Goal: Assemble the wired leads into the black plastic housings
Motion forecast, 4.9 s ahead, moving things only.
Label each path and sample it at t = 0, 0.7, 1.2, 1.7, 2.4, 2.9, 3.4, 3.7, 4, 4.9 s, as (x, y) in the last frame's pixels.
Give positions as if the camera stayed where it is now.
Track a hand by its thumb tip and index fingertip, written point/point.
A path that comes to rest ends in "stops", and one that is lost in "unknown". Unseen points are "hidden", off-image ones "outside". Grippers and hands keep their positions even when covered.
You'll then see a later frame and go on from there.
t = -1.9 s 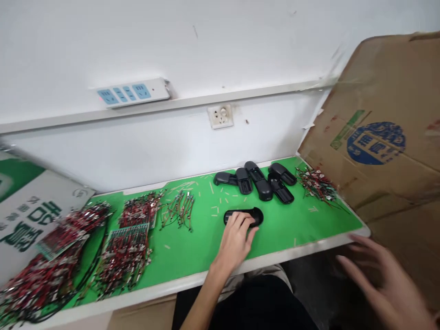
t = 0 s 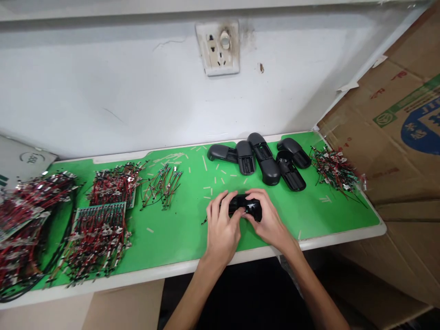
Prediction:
red and black wired lead: (205, 221) (217, 216) (225, 213) (216, 217) (205, 224) (205, 228) (210, 225) (211, 225) (209, 234) hidden
left hand: (237, 213)/(245, 211) (232, 214)/(240, 204) (216, 224)/(221, 220) (236, 220)/(241, 209) (238, 210)/(246, 210) (237, 209)/(245, 209) (237, 215)/(245, 194) (238, 214)/(246, 193) (236, 214)/(244, 192) (244, 218)/(251, 196)
right hand: (247, 212)/(247, 200) (247, 212)/(247, 200) (245, 212)/(247, 199) (248, 213)/(248, 200) (248, 212)/(247, 199) (247, 211)/(247, 199) (250, 213)/(246, 202) (250, 212)/(247, 201) (249, 213)/(246, 204) (254, 219)/(257, 208)

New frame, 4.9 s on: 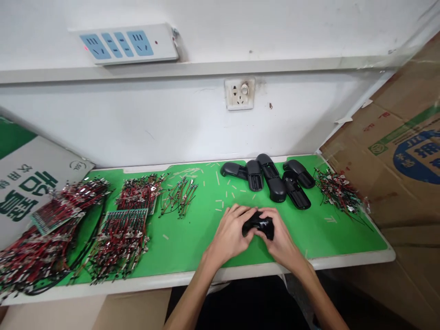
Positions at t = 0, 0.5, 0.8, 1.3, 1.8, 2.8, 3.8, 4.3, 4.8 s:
black plastic housing: (234, 170) (234, 170) (234, 170) (232, 170) (247, 212) (251, 219) (261, 228) hidden hidden
red and black wired lead: hidden hidden hidden (190, 205) (222, 220) (248, 228) hidden hidden hidden
left hand: (254, 230)/(261, 209) (190, 193)/(185, 194) (198, 187)/(197, 189) (194, 190)/(194, 187) (227, 220)/(230, 219) (246, 225)/(252, 225) (260, 238)/(265, 214) (195, 182)/(190, 181) (180, 173)/(173, 168)

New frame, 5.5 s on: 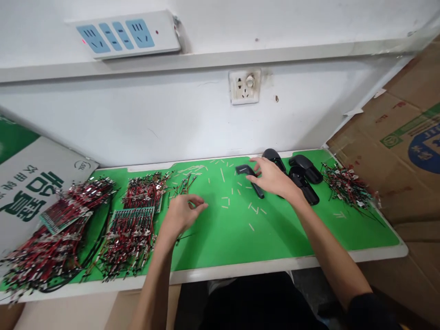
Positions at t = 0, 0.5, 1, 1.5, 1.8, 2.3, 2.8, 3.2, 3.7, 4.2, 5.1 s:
black plastic housing: (252, 179) (210, 256) (211, 259) (265, 223) (267, 214) (261, 210) (265, 209) stops
red and black wired lead: (192, 210) (194, 211) (178, 186) (182, 196) (193, 210) (257, 215) (233, 218) (232, 215) (232, 214) hidden hidden
red and black wired lead: hidden hidden hidden (199, 183) (217, 184) stops
left hand: (210, 204)/(205, 204) (207, 197)/(201, 198) (179, 174)/(174, 176) (179, 188)/(173, 192) (200, 195)/(197, 195) (255, 215)/(261, 214) (261, 215)/(267, 214) (260, 215)/(268, 214) (260, 213)/(266, 212) (261, 214)/(265, 199) (258, 214)/(264, 214)
right hand: (249, 177)/(250, 164) (226, 246)/(216, 211) (221, 290)/(214, 273) (266, 233)/(272, 207) (272, 221)/(277, 197) (267, 216)/(267, 203) stops

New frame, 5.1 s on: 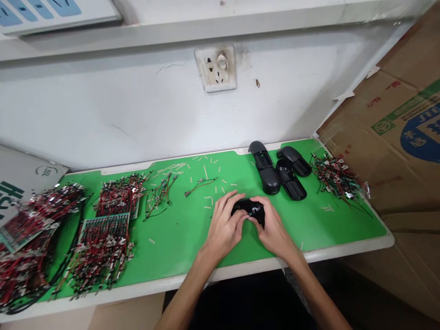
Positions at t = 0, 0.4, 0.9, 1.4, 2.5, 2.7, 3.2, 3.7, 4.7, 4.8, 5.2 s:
left hand: (241, 216)/(248, 215) (243, 216)/(250, 216) (241, 216)/(248, 215) (246, 214)/(248, 212) (244, 214)/(248, 201) stops

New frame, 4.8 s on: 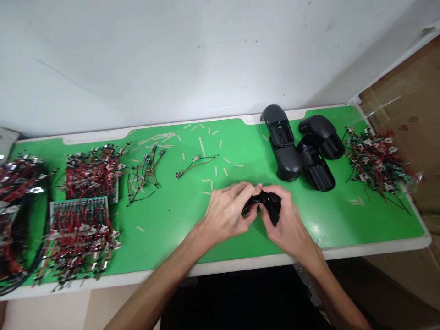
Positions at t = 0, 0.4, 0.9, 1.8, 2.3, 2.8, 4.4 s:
black plastic housing: (261, 202) (264, 202) (264, 201) (262, 201) (273, 232) (279, 280) hidden
red and black wired lead: (194, 164) (194, 164) (194, 164) (194, 164) (194, 164) (194, 164) (192, 184)
left hand: (254, 204)/(260, 193) (253, 206)/(261, 192) (253, 205)/(262, 192) (254, 204)/(261, 191) (252, 234)/(262, 216) (253, 275)/(271, 279) (178, 188)/(176, 184)
right hand: (264, 207)/(262, 191) (263, 209)/(264, 192) (264, 209)/(265, 190) (263, 208)/(265, 190) (278, 244)/(301, 239) (282, 285)/(294, 288) (403, 250)/(384, 224)

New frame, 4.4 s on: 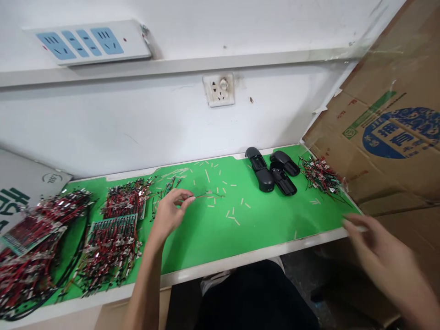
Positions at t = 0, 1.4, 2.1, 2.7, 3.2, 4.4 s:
black plastic housing: (256, 160) (239, 212) (238, 213) (240, 213) (239, 213) hidden
red and black wired lead: (203, 196) (200, 229) (203, 228) hidden hidden hidden
left hand: (196, 197)/(193, 197) (233, 220)/(239, 217) (234, 216)/(239, 215) (234, 218)/(237, 203) (235, 217)/(239, 204) (179, 183)/(175, 183)
right hand: (324, 209)/(321, 203) (240, 220)/(238, 203) stops

